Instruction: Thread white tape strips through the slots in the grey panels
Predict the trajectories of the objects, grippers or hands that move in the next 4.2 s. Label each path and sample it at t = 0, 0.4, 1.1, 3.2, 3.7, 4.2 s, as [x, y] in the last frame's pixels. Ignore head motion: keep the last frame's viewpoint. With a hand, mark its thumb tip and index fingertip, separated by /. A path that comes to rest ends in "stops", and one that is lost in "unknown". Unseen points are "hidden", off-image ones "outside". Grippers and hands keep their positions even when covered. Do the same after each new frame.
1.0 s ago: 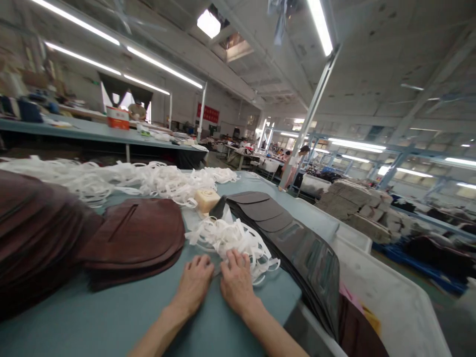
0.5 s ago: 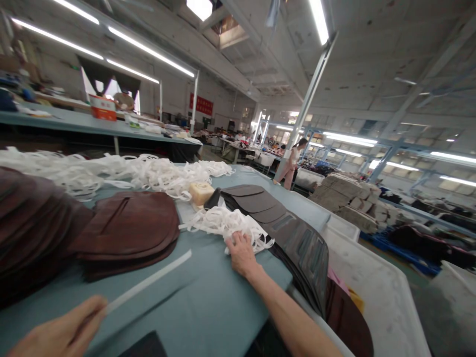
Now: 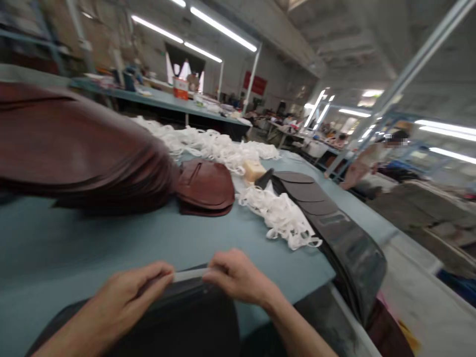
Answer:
white tape strip: [190, 274] [168, 332] [177, 287] [208, 282] [208, 282] [180, 292]
left hand: [162, 284]/[162, 288] outside [73, 309]/[68, 325] unknown
right hand: [200, 279]/[206, 281] [205, 308]/[203, 319] [208, 278]/[211, 286] unknown

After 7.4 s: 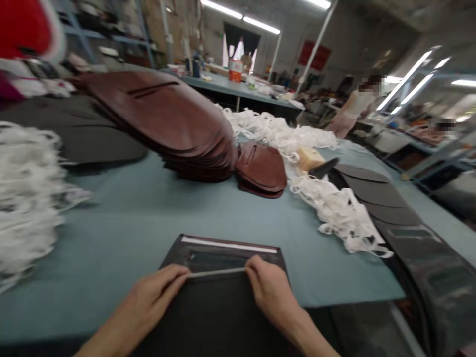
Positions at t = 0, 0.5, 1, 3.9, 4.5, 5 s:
grey slotted panel: [222, 302] [222, 302] [222, 302] [222, 302] [222, 302] [204, 299]
white tape strip: [229, 245] [229, 245] [229, 245] hidden hidden [220, 240]
white tape strip: [217, 272] [224, 270] [227, 267] hidden hidden [213, 260]
right hand: [249, 268]/[246, 275] [260, 271]/[263, 279] [264, 267]/[267, 277] unknown

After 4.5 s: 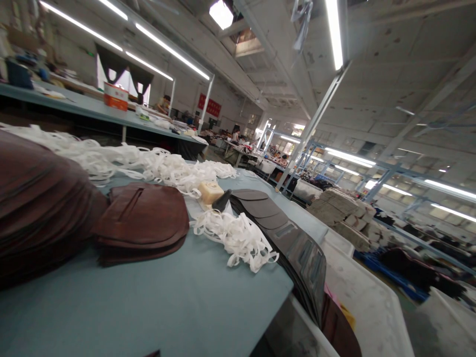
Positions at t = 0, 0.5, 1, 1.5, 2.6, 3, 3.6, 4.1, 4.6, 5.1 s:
grey slotted panel: [153, 354] outside outside outside outside hidden hidden hidden hidden hidden

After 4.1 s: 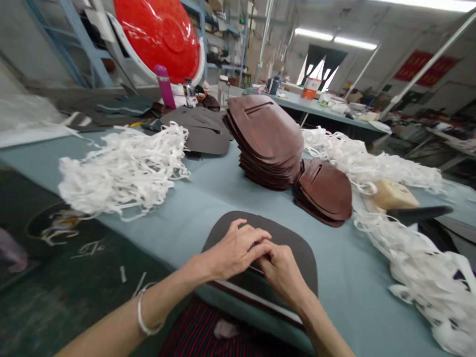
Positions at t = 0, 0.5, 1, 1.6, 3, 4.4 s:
white tape strip: [220, 235] [263, 272] [263, 259] [256, 277] [253, 268] [251, 265]
left hand: [259, 240]/[261, 240] [240, 257]/[243, 263] [266, 259]/[269, 257] [225, 266]/[226, 270] [214, 241]/[212, 245] [204, 267]/[232, 253]
right hand: [258, 250]/[256, 260] [290, 286]/[286, 296] [269, 274]/[263, 279] [284, 289]/[283, 297] [287, 292]/[288, 299] [297, 293]/[297, 298]

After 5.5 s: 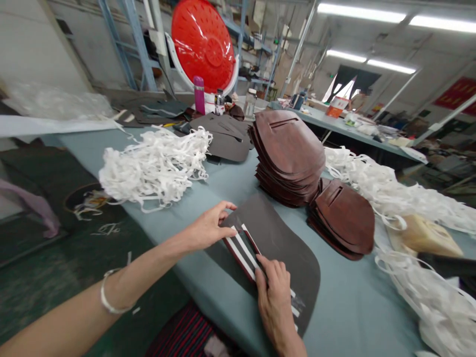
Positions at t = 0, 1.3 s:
grey slotted panel: [269, 258] [273, 267]
white tape strip: [251, 274] [259, 296]
white tape strip: [257, 249] [264, 265]
white tape strip: [254, 262] [271, 297]
left hand: [235, 232]/[236, 212] [229, 255]/[240, 249]
right hand: [260, 271]/[257, 261] [248, 270]/[242, 261]

